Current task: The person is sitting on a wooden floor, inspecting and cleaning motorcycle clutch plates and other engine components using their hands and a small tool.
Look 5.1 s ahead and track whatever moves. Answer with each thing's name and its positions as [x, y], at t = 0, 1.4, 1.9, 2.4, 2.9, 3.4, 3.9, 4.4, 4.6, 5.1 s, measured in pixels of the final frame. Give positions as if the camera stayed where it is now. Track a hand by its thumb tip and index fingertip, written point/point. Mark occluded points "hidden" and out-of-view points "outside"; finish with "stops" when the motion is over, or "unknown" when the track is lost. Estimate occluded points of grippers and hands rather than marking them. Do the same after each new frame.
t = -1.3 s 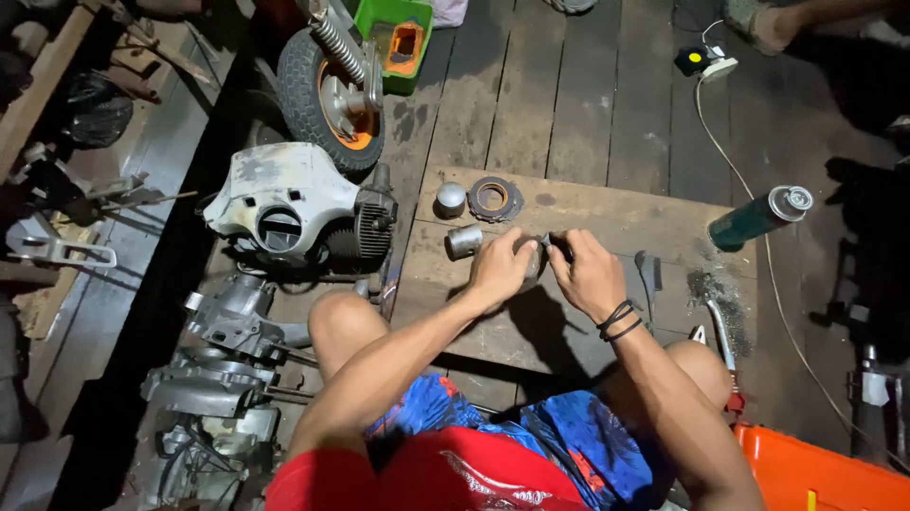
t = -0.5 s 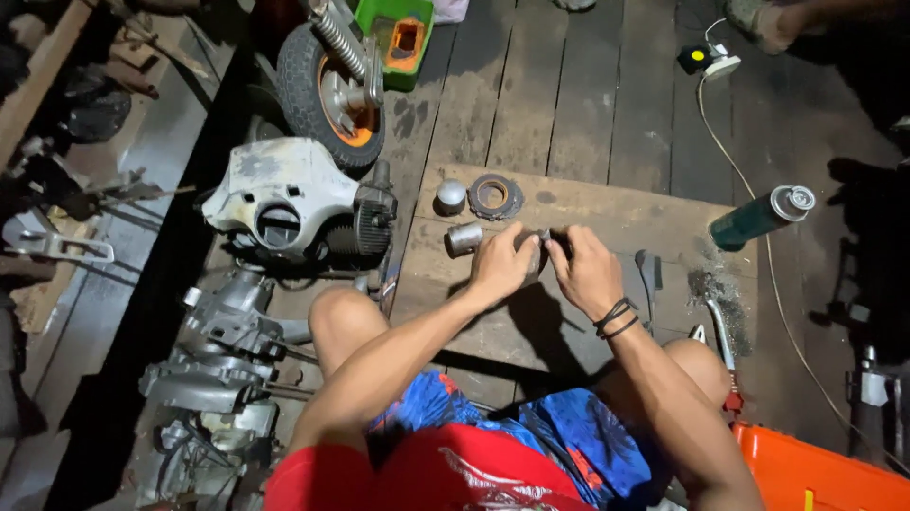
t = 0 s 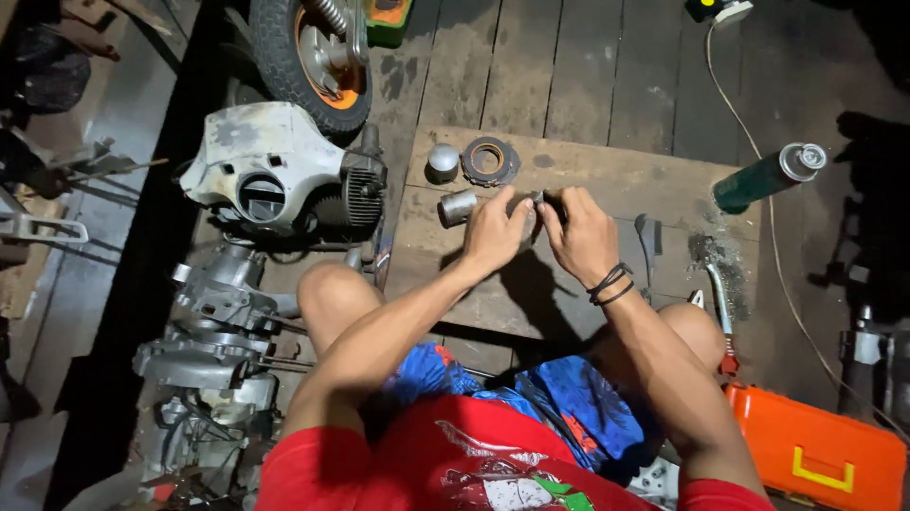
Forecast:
thin ring-shaped clutch plate: [525, 221] [520, 207] [522, 214] [526, 218] [523, 212] [524, 228] [523, 226] [507, 210] [522, 234] [463, 218]
small dark strip of sandpaper: [547, 202] [545, 204] [546, 201] [551, 203] [547, 201] [549, 211] [545, 213] [580, 228] [585, 238] [613, 264]
left hand: [530, 204]/[519, 211] [522, 191]/[519, 196] [530, 200]/[520, 208] [535, 203]/[524, 214] [528, 194]/[518, 201] [536, 208]/[522, 194] [534, 212]/[521, 205] [520, 202]/[508, 199] [534, 244]/[523, 240] [474, 229]/[465, 223]
right hand: [542, 207]/[553, 204] [536, 211]/[544, 202] [542, 208]/[548, 199] [547, 211]/[553, 201] [544, 209]/[550, 200] [542, 219]/[550, 211] [539, 224]/[550, 216] [579, 243]/[586, 228] [582, 256]/[591, 240] [593, 260]/[615, 279]

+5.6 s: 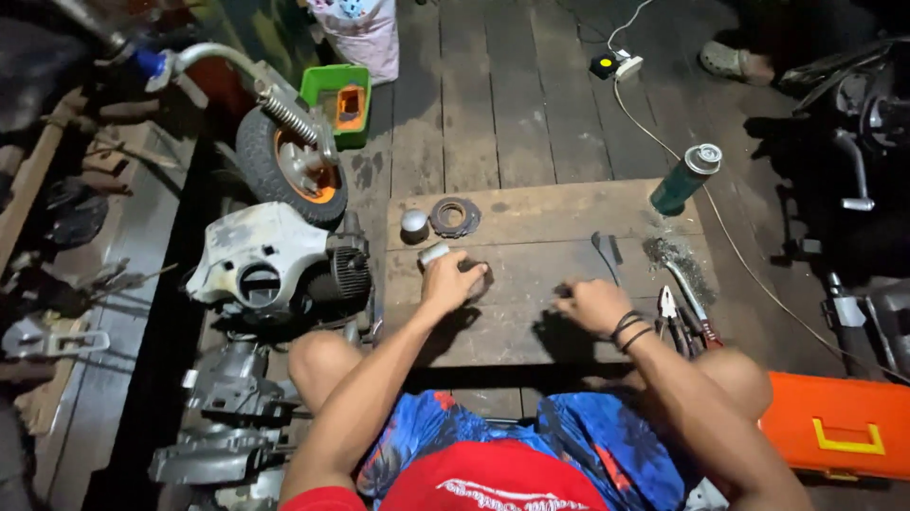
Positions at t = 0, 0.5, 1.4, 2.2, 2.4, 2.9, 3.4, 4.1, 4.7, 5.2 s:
thin ring-shaped clutch plate: [473, 277] [508, 295] [487, 290] [482, 262] [488, 259] [473, 253] [505, 288] [501, 305] [505, 308] [539, 257]
small dark strip of sandpaper: [564, 291] [544, 288] [562, 290] [587, 261] [567, 261] [564, 287] [566, 324] [555, 298] [540, 290] [574, 257]
left hand: [481, 269]/[467, 270] [512, 274]/[510, 277] [484, 269]/[484, 280] [475, 241]/[477, 243] [475, 243]/[480, 244] [467, 236]/[467, 237] [518, 272]/[505, 271] [511, 286]/[496, 292] [513, 279]/[502, 293] [481, 263]/[470, 252]
right hand: [559, 304]/[567, 292] [541, 304]/[540, 279] [553, 292]/[562, 293] [586, 265]/[590, 263] [570, 270]/[571, 261] [570, 298]/[566, 283] [572, 341]/[577, 336] [555, 308]/[560, 299] [529, 294]/[541, 304] [558, 260]/[556, 269]

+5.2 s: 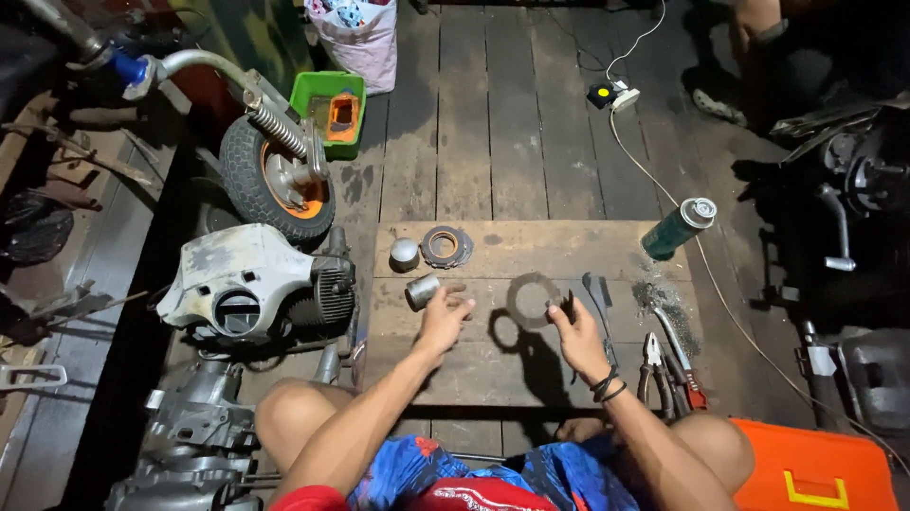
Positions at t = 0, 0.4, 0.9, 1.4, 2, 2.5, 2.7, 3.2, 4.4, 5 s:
thin ring-shaped clutch plate: [533, 301] [487, 358] [520, 341] [507, 341] [489, 372] [514, 342] [528, 324] [535, 321] [491, 303] [489, 317]
small dark strip of sandpaper: [569, 304] [512, 346] [555, 322] [542, 332] [514, 349] [547, 330] [571, 316] [583, 308] [518, 295] [509, 312]
left hand: [474, 303]/[463, 288] [490, 326]/[484, 314] [486, 336]/[482, 330] [495, 334]/[487, 318] [491, 350]/[482, 353] [484, 333]/[482, 333] [483, 325]/[480, 327] [511, 301]/[518, 295] [483, 283]/[488, 282] [486, 291]/[490, 294]
right hand: [553, 306]/[550, 314] [506, 352]/[508, 353] [543, 323]/[541, 335] [531, 332]/[530, 337] [506, 357]/[510, 358] [533, 330]/[535, 339] [554, 319]/[553, 329] [563, 311]/[562, 318] [526, 304]/[525, 281] [515, 320]/[510, 308]

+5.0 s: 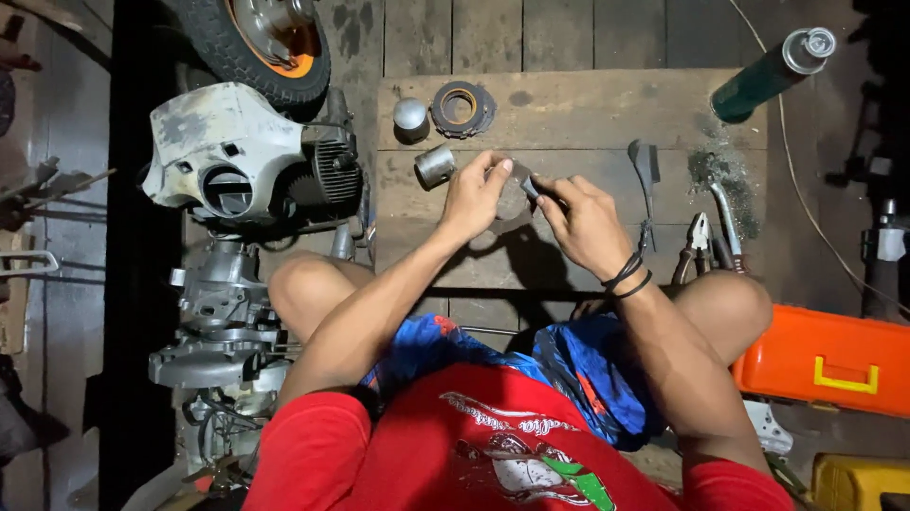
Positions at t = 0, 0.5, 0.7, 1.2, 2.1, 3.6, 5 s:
thin ring-shaped clutch plate: [509, 196] [502, 195] [498, 196] [489, 196] [493, 198] [497, 213] [502, 210]
left hand: [506, 163]/[511, 167] [501, 167]/[507, 170] [505, 169]/[505, 177] [498, 174]/[497, 182] [500, 175]/[500, 180] [511, 192]/[495, 201] [510, 186]/[498, 199]
right hand: [541, 199]/[536, 184] [540, 200]/[538, 188] [529, 192]/[531, 187] [525, 194]/[523, 188] [525, 196]/[529, 194] [520, 211]/[526, 206] [525, 204]/[535, 195]

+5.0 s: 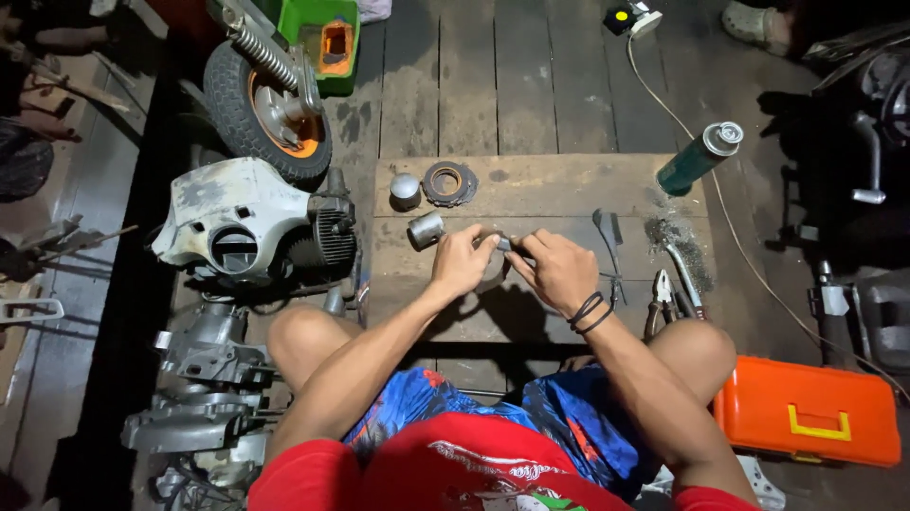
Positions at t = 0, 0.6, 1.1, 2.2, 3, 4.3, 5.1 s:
small dark strip of sandpaper: [512, 246] [513, 248] [511, 246] [507, 235] [506, 237] [502, 240] [548, 233]
left hand: [496, 240]/[486, 252] [498, 240]/[490, 249] [492, 236]/[488, 244] [495, 229]/[495, 230] [488, 230]/[496, 230] [492, 230]/[495, 240] [483, 222]/[486, 219]

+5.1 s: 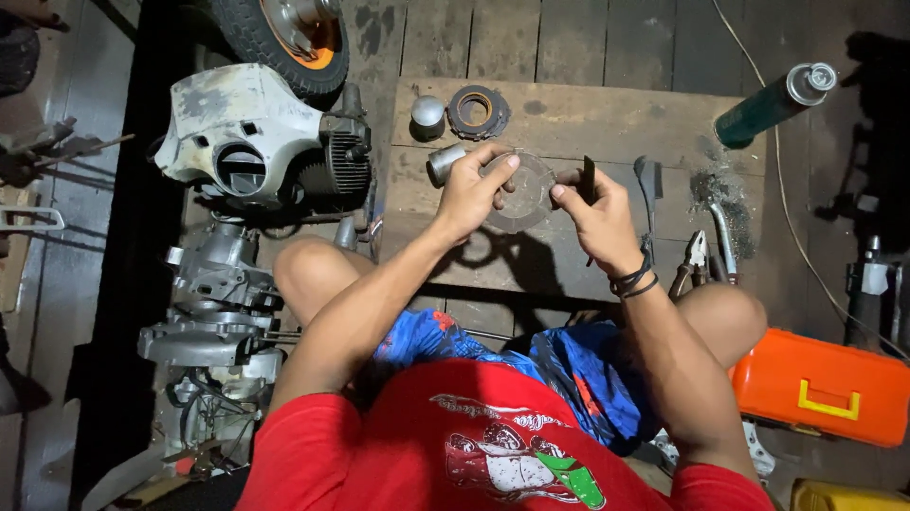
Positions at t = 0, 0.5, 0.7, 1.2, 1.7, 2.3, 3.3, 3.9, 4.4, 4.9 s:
thin ring-shaped clutch plate: [518, 192] [517, 200] [515, 204] [525, 199] [527, 207] [530, 213] [542, 219] [548, 164] [520, 163] [521, 159]
small dark strip of sandpaper: [587, 180] [583, 184] [579, 185] [594, 181] [592, 180] [588, 182] [587, 178] [603, 166] [553, 174] [503, 196]
left hand: [514, 161]/[517, 158] [535, 173]/[523, 177] [524, 171]/[511, 186] [510, 170]/[522, 174] [523, 176]/[527, 186] [519, 177]/[530, 195] [532, 210]/[520, 213] [504, 151]/[508, 168] [489, 116]/[504, 123] [496, 120]/[503, 124]
right hand: [552, 188]/[555, 179] [552, 192]/[553, 185] [550, 194]/[550, 188] [561, 188]/[561, 184] [558, 187]/[558, 186] [560, 184]/[565, 200] [557, 183]/[577, 190] [571, 171]/[580, 180] [567, 179]/[557, 156] [507, 201]/[505, 194]

